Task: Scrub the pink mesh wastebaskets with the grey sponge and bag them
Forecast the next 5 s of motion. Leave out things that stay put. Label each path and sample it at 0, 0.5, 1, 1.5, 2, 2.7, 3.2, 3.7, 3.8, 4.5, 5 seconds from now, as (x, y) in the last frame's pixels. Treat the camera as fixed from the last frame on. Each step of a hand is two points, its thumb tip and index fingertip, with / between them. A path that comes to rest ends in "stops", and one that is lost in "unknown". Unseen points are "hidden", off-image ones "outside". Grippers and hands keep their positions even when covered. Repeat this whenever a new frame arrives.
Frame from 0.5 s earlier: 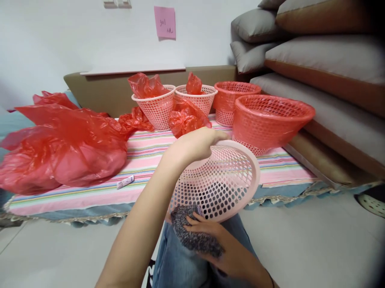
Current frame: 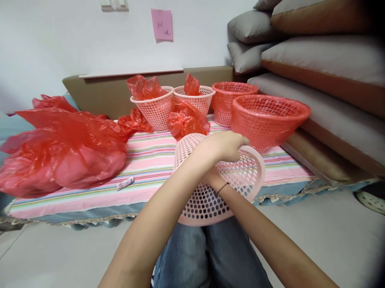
grey sponge cloth: (195, 188) (196, 167) (195, 174) (206, 228) (198, 166) (207, 179) (217, 193) (196, 168) (195, 169) (195, 181) (209, 254)
left hand: (234, 154)/(246, 151) (187, 167)/(181, 149) (175, 199)/(160, 190) (171, 191)/(163, 179) (173, 193)/(169, 180) (170, 195)/(164, 186) (171, 199)/(155, 189) (181, 205)/(172, 191) (183, 204)/(175, 191) (187, 206)/(172, 196) (177, 198)/(165, 187)

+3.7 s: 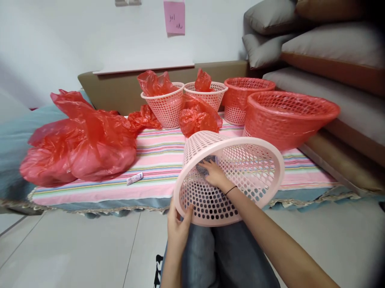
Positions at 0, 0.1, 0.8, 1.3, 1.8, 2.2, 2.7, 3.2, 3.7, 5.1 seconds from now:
pink mesh wastebasket: (225, 178) (227, 178) (230, 178) (228, 176) (230, 185) (225, 182) (226, 180) stops
grey sponge cloth: (205, 166) (204, 167) (204, 180) (220, 256) (207, 169) (202, 181) (216, 251) (228, 173) (209, 170) (221, 248)
left hand: (192, 203)/(182, 188) (193, 203)/(185, 188) (197, 205)/(182, 194) (188, 196)/(175, 184) (186, 196)/(189, 175) (182, 193)/(181, 176) (183, 193)/(184, 180) (183, 194)/(183, 179) (193, 196)/(174, 177) (188, 202)/(177, 199)
right hand: (205, 174)/(197, 164) (202, 176)/(195, 166) (201, 188)/(196, 180) (226, 271)/(213, 257) (202, 170)/(200, 161) (199, 191)/(193, 182) (218, 280)/(201, 253) (225, 175)/(218, 157) (206, 179)/(202, 168) (219, 262)/(207, 245)

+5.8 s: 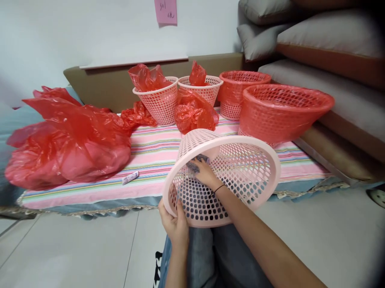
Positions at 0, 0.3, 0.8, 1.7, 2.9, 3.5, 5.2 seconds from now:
grey sponge cloth: (196, 164) (194, 166) (204, 203) (218, 233) (206, 164) (200, 171) (197, 168)
left hand: (178, 197)/(168, 193) (179, 196)/(170, 192) (180, 198)/(170, 197) (177, 190)/(170, 183) (189, 199)/(173, 190) (184, 199)/(172, 193) unknown
right hand: (193, 168)/(188, 158) (190, 173)/(185, 167) (210, 218)/(194, 203) (224, 248)/(209, 222) (200, 173)/(198, 165) (197, 182)/(192, 174) (194, 175)/(189, 169)

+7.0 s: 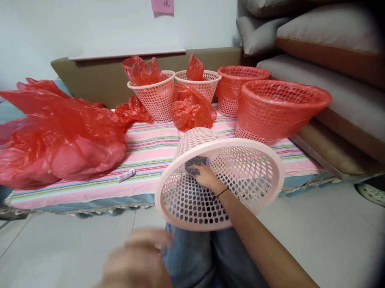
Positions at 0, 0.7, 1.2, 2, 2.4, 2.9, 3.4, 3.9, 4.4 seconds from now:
grey sponge cloth: (196, 166) (207, 221) (208, 163) (208, 229) (208, 233) (212, 245) (225, 167) (194, 167) (211, 233)
right hand: (193, 174)/(188, 167) (217, 244)/(195, 223) (205, 170)/(199, 155) (223, 261)/(196, 230) (223, 269)/(198, 230) (217, 277)/(200, 244) (224, 171)/(220, 160) (186, 174)/(184, 169) (217, 261)/(203, 236)

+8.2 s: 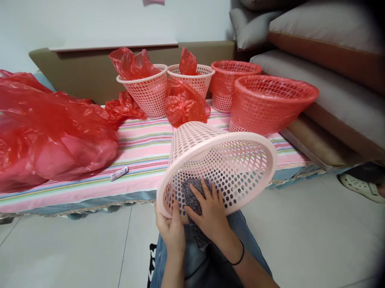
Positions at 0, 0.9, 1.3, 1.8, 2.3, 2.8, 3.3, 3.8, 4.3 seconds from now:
grey sponge cloth: (197, 208) (204, 208) (205, 207) (200, 207) (197, 205) (197, 209) (195, 210) (198, 210) (192, 173)
right hand: (186, 206)/(190, 185) (208, 179)/(206, 176) (212, 178)/(208, 181) (193, 193)/(195, 181) (188, 203)/(190, 182) (187, 208)/(189, 182) (183, 208)/(191, 181) (195, 201)/(188, 181) (182, 161)/(184, 149)

